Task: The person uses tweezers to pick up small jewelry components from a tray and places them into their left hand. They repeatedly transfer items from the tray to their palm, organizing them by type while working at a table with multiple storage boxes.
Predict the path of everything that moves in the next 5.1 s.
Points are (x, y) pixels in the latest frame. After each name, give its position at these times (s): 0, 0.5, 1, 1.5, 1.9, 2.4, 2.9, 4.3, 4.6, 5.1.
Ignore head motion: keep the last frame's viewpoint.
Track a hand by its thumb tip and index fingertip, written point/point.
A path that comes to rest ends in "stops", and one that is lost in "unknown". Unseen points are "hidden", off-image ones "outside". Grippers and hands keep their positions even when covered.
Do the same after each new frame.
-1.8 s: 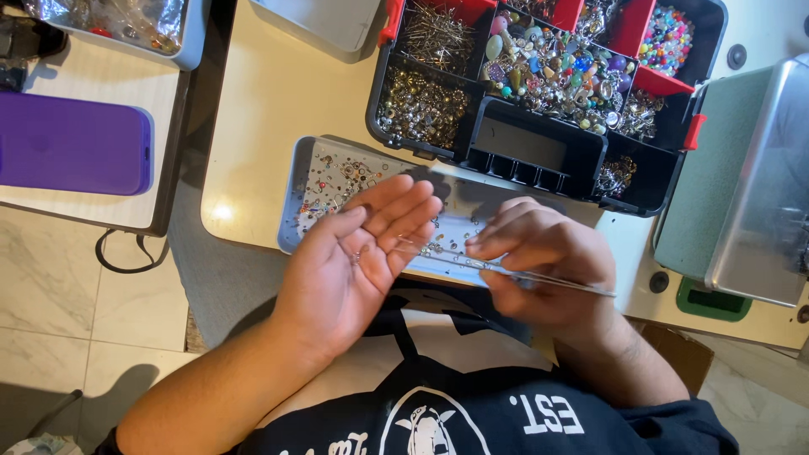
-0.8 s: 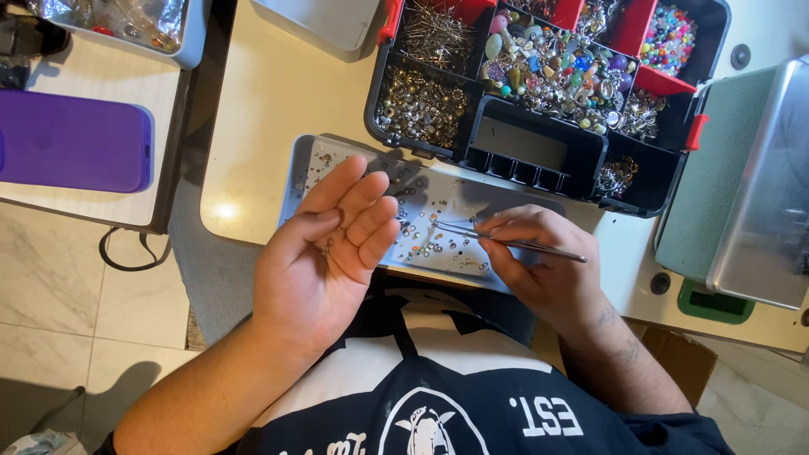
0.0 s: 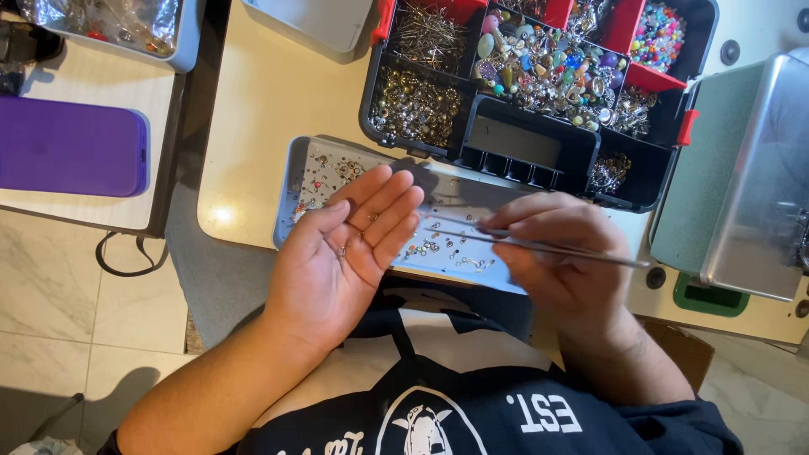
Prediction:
metal tweezers: (531, 245) (524, 209) (528, 258) (496, 212) (487, 202) (482, 245) (501, 213) (513, 249) (513, 251) (520, 259)
bunch of small metal jewelry pieces: (349, 244) (326, 247) (360, 242) (309, 230) (315, 231) (341, 233) (328, 234) (338, 236) (346, 237) (372, 240)
left hand: (348, 207)/(386, 173) (337, 203)/(351, 165) (362, 206)/(403, 172) (302, 193)/(334, 148) (308, 193)/(342, 153) (331, 197)/(371, 155) (315, 197)/(351, 155) (323, 200)/(361, 168) (335, 204)/(372, 176) (372, 206)/(414, 179)
right hand: (502, 251)/(517, 230) (502, 206)/(510, 206) (499, 261)/(515, 250) (469, 210)/(481, 207) (466, 201)/(476, 202) (448, 248)/(466, 236) (475, 210)/(487, 208) (491, 250)/(498, 246) (489, 248)/(499, 249) (499, 265)/(506, 249)

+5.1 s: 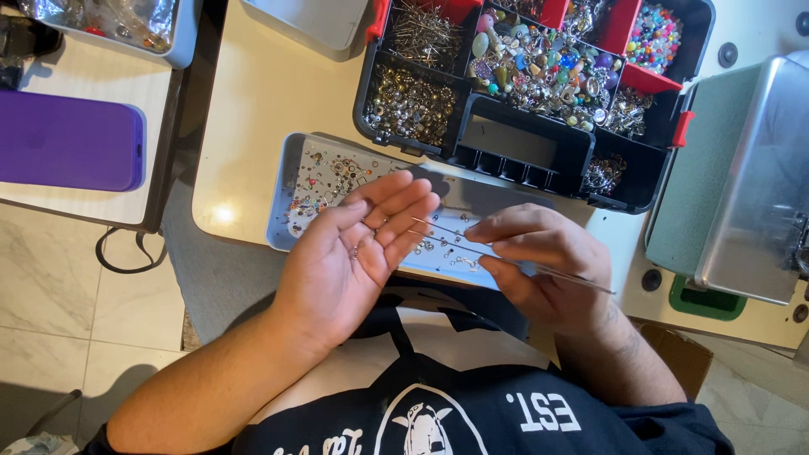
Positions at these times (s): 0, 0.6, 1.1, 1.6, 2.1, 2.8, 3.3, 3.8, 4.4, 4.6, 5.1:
metal tweezers: (512, 258) (497, 263) (539, 264) (542, 254) (564, 259) (541, 263) (540, 266) (548, 272) (547, 298) (541, 309) (567, 302)
bunch of small metal jewelry pieces: (365, 239) (348, 228) (383, 242) (374, 227) (388, 231) (374, 226) (380, 228) (393, 236) (392, 231) (394, 234) (409, 241)
left hand: (365, 204)/(407, 178) (337, 197)/(375, 165) (385, 206)/(428, 182) (362, 200)/(396, 177) (382, 201)/(419, 178) (366, 200)/(400, 170) (370, 203)/(406, 175) (386, 204)/(424, 184) (382, 206)/(419, 184) (383, 208)/(421, 190) (404, 209)/(447, 195)
right hand: (491, 264)/(498, 248) (478, 260)/(486, 261) (521, 262)/(533, 261) (522, 251)/(530, 248) (545, 257)/(554, 250) (519, 262)/(528, 260) (521, 263)/(527, 263) (523, 271)/(538, 263) (524, 293)/(534, 289) (516, 303)/(528, 302) (540, 291)/(555, 295)

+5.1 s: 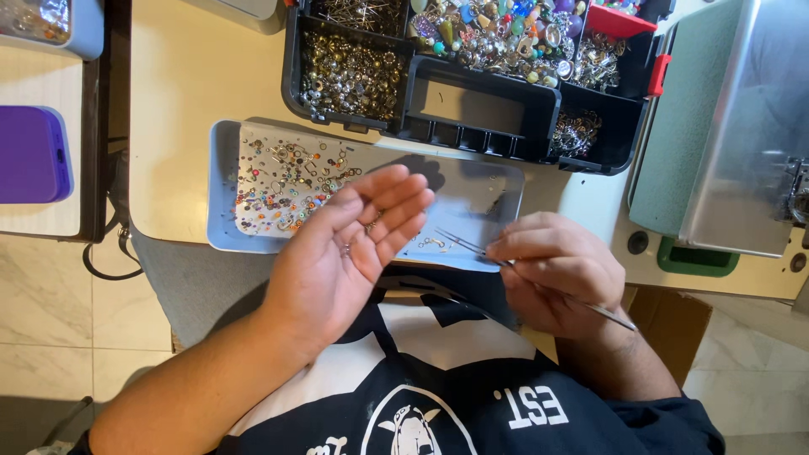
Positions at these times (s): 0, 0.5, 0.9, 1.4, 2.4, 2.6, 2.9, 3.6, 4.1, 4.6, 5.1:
metal tweezers: (536, 279) (500, 225) (516, 222) (546, 236) (542, 235) (572, 237) (535, 257) (556, 197) (545, 252) (553, 212) (554, 216)
bunch of small metal jewelry pieces: (365, 229) (326, 217) (324, 210) (342, 214) (359, 225) (367, 224) (390, 227) (367, 216) (390, 226) (348, 211) (355, 214)
left hand: (355, 195)/(402, 175) (308, 195)/(345, 159) (307, 187)/(345, 153) (328, 188)/(370, 161) (343, 197)/(386, 179) (355, 195)/(397, 178) (384, 194)/(427, 178) (351, 189)/(388, 166) (382, 196)/(429, 179) (331, 186)/(371, 160) (337, 189)/(381, 165)
right hand: (507, 270)/(523, 273) (481, 220)/(487, 220) (494, 216)/(504, 218) (524, 232)/(536, 229) (515, 238)/(527, 230) (541, 233)/(550, 230) (497, 260)/(507, 241) (535, 189)/(543, 190) (503, 249)/(503, 248) (533, 204)/(547, 207) (533, 208)/(545, 211)

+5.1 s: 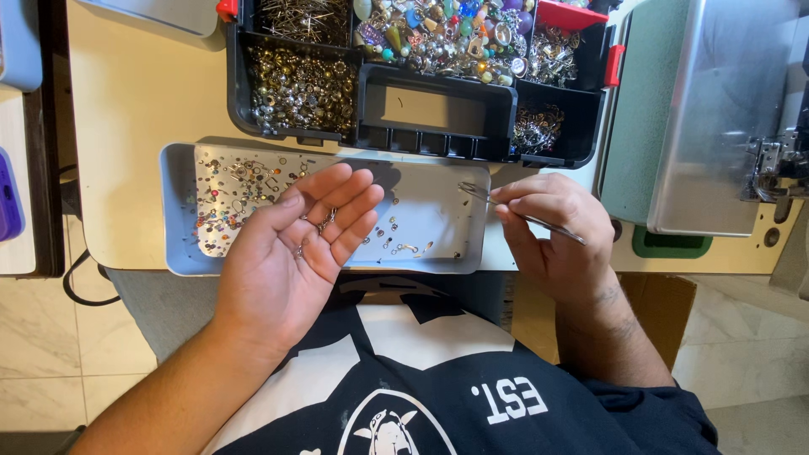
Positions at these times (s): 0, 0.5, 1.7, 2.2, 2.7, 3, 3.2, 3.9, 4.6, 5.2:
metal tweezers: (522, 214) (527, 216) (502, 280) (491, 281) (478, 280) (474, 277) (471, 276) (467, 275) (499, 285) (454, 279)
bunch of small metal jewelry pieces: (322, 225) (326, 229) (328, 235) (316, 233) (320, 231) (321, 232) (312, 231) (297, 229) (331, 239) (304, 233)
left hand: (300, 202)/(345, 174) (306, 209)/(350, 179) (312, 214)/(351, 190) (294, 212)/(332, 189) (296, 210)/(335, 190) (297, 211)/(335, 190) (288, 212)/(326, 189) (271, 212)/(305, 191) (310, 214)/(359, 194) (280, 213)/(323, 187)
right hand: (501, 206)/(513, 209) (510, 210)/(518, 211) (476, 276)/(486, 274) (465, 280)/(474, 274) (457, 280)/(463, 278) (454, 281)/(458, 278) (453, 277)/(454, 274) (450, 282)/(447, 274) (456, 281)/(464, 273) (437, 284)/(436, 281)

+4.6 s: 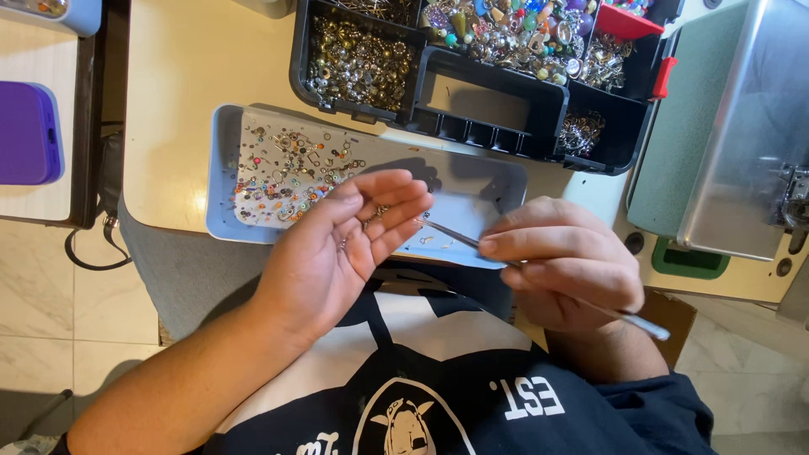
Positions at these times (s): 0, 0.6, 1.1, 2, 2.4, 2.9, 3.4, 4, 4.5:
metal tweezers: (544, 278) (490, 270) (521, 275) (490, 253) (492, 251) (542, 247) (482, 241) (473, 247) (495, 275)
bunch of small metal jewelry pieces: (370, 219) (344, 209) (353, 210) (348, 208) (347, 207) (356, 212) (281, 184) (293, 194) (335, 212)
left hand: (353, 191)/(402, 177) (323, 187)/(368, 166) (335, 188)/(380, 172) (326, 190)/(365, 177) (323, 189)/(360, 174) (340, 191)/(381, 179) (248, 175)/(284, 131) (262, 185)/(301, 144) (312, 198)/(353, 173)
right hand: (499, 271)/(509, 263) (471, 274)/(472, 271) (495, 272)/(511, 268) (471, 254)/(473, 249) (471, 249)/(476, 245) (519, 245)/(533, 237) (461, 239)/(464, 235) (455, 246)/(455, 245) (461, 279)/(476, 265)

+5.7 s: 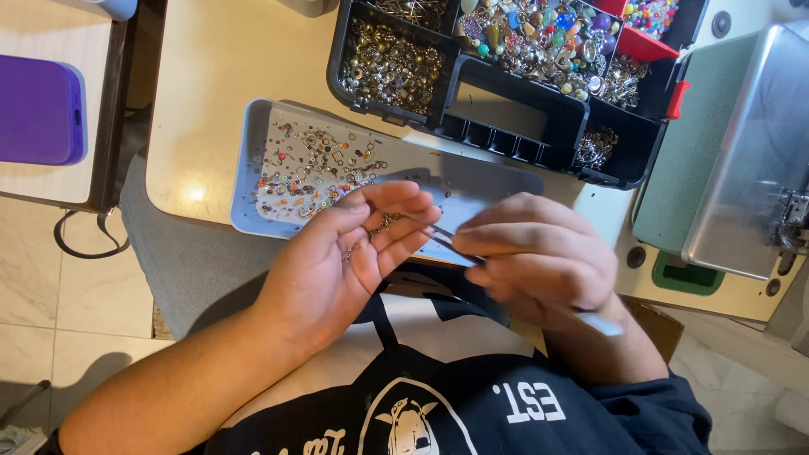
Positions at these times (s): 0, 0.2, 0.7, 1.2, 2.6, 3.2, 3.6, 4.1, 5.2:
metal tweezers: (518, 276) (521, 279) (476, 266) (476, 268) (477, 279) (457, 259) (522, 259) (444, 261) (469, 257)
bunch of small metal jewelry pieces: (378, 226) (358, 218) (348, 216) (369, 227) (365, 221) (334, 223) (344, 227) (312, 211) (313, 222)
left hand: (366, 204)/(412, 193) (341, 201)/(382, 178) (325, 200)/(370, 179) (356, 207)/(404, 189) (345, 201)/(394, 183) (310, 211)/(351, 189) (325, 208)/(373, 183) (284, 203)/(332, 164) (284, 215)/(332, 181)
right hand: (476, 276)/(496, 267) (486, 282)/(508, 270) (466, 272)/(459, 272) (450, 277)/(456, 265) (450, 278)/(462, 271) (442, 260)/(443, 259) (494, 260)/(507, 249) (426, 268)/(424, 260) (451, 260)/(454, 252)

